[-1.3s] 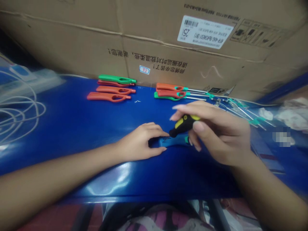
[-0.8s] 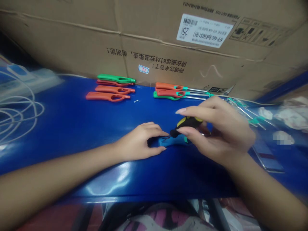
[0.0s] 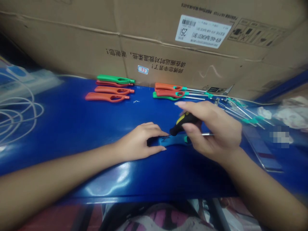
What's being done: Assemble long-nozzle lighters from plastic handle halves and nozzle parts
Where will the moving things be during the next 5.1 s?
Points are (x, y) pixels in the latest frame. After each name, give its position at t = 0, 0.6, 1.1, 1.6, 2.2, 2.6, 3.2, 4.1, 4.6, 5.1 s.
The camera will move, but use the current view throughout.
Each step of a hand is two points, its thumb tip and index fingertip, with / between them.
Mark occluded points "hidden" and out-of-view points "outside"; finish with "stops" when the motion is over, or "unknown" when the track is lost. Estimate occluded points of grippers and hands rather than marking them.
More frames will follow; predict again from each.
blue long-nozzle lighter: (174, 140) (171, 142) (174, 142) (173, 141) (171, 127) (172, 123) (172, 123) (171, 122) (171, 125) (170, 125)
black and yellow screwdriver: (181, 123) (183, 129) (181, 127) (190, 123) (216, 107) (221, 117) (226, 116) (224, 121) stops
left hand: (166, 149)/(169, 138) (166, 148)/(169, 140) (167, 148)/(170, 141) (164, 146)/(169, 138) (148, 130)/(153, 122) (150, 124)/(152, 120) (157, 125)/(157, 122) (159, 128)/(159, 123) (161, 131)/(159, 130) (161, 132)/(160, 128)
right hand: (183, 124)/(174, 109) (177, 137)/(173, 120) (181, 131)/(172, 122) (181, 127)/(183, 117) (219, 108)/(213, 102) (222, 122)/(223, 121) (229, 122)/(229, 123) (187, 126)/(183, 123) (187, 128)/(182, 126) (183, 129)/(180, 127)

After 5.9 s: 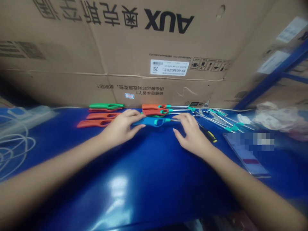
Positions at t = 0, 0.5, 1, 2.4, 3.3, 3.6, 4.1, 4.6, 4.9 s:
blue long-nozzle lighter: (156, 121) (161, 105) (161, 105) (158, 105) stops
orange handle half with inner ribs: (95, 124) (95, 124) (95, 124) (111, 134) (156, 154) (155, 152) (156, 163) (153, 166) (152, 159)
orange handle half cover: (95, 122) (95, 122) (95, 122) (111, 131) (156, 151) (155, 144) (152, 145) stops
left hand: (145, 128)/(147, 121) (154, 107)/(155, 103) (152, 106)/(152, 103) (115, 136)/(109, 139) (145, 156)/(151, 147) (145, 154)/(151, 140) (145, 152)/(148, 140) (144, 167)/(152, 151) (141, 156)/(150, 151)
right hand: (175, 132)/(170, 123) (170, 138)/(166, 133) (168, 139)/(164, 135) (167, 142)/(162, 137) (168, 162)/(175, 158) (170, 141)/(172, 144) (170, 151)/(177, 156) (164, 157)/(163, 151) (165, 153)/(164, 152)

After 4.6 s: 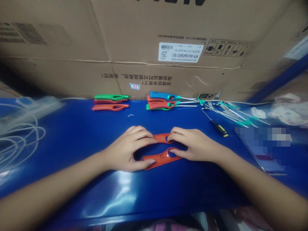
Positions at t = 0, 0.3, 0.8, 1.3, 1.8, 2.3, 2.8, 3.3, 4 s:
orange handle half with inner ribs: (162, 158) (161, 152) (161, 151) (161, 151) (161, 151) (165, 150) (164, 151) (159, 146) (153, 141)
orange handle half cover: (160, 138) (160, 137) (159, 135) (160, 135) (160, 134) (161, 134) (161, 134) (158, 132) (152, 127)
metal nozzle with white wires: hidden hidden hidden hidden hidden hidden (226, 113) (219, 105) (179, 128)
left hand: (152, 159)/(160, 143) (148, 148)/(157, 143) (149, 149)/(156, 141) (149, 147)/(157, 140) (149, 147)/(157, 140) (148, 145)/(156, 140) (152, 157)/(160, 141) (147, 150)/(156, 141) (144, 149)/(151, 137)
right hand: (172, 149)/(171, 144) (173, 146)/(172, 145) (172, 143)/(172, 142) (173, 143)/(172, 143) (173, 142)/(173, 143) (217, 109)/(215, 109) (225, 119)/(224, 117) (215, 108)/(214, 106) (182, 130)/(180, 132)

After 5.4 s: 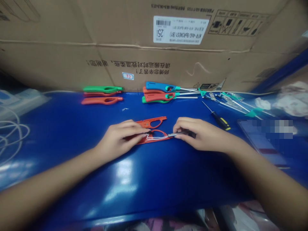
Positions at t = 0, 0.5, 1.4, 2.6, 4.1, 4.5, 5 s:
metal nozzle with white wires: (174, 134) (174, 135) (173, 134) (169, 139) (167, 139) stops
right hand: (177, 137)/(175, 136) (177, 136)/(174, 137) (175, 138)/(169, 134) (167, 142)/(167, 141) (166, 142)/(164, 141) (165, 142)/(164, 141) (162, 144)/(165, 141)

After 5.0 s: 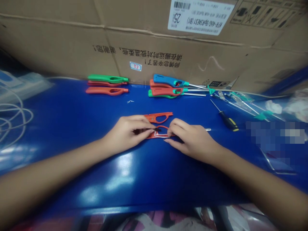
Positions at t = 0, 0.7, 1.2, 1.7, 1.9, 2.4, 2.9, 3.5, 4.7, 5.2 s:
left hand: (153, 131)/(157, 129) (153, 131)/(158, 130) (153, 132)/(157, 130) (151, 132)/(157, 130) (151, 132)/(157, 131) (151, 132)/(155, 131) (149, 139)/(153, 132) (154, 139)/(158, 131) (155, 139)/(159, 132) (157, 140)/(159, 132)
right hand: (167, 139)/(170, 137) (171, 137)/(170, 138) (166, 141)/(170, 138) (172, 135)/(168, 129) (171, 136)/(166, 129) (167, 145)/(157, 132) (169, 140)/(161, 130) (169, 138)/(166, 134) (170, 139)/(163, 132) (168, 142)/(163, 137)

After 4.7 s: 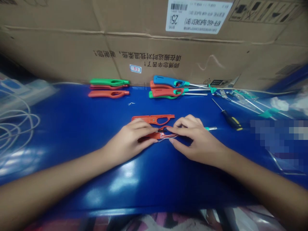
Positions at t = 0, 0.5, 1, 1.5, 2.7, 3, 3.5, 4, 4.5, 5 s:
left hand: (157, 141)/(161, 133) (158, 142)/(161, 133) (157, 142)/(161, 135) (156, 142)/(162, 134) (154, 142)/(168, 138) (156, 142)/(166, 137) (156, 143)/(164, 139) stops
right hand: (171, 140)/(165, 134) (169, 143)/(165, 138) (172, 139)/(168, 132) (174, 135)/(174, 135) (177, 138)/(171, 140) (170, 144)/(164, 140) (169, 142)/(169, 142) (176, 139)/(173, 139) (175, 139)/(172, 140) (176, 140)/(171, 141)

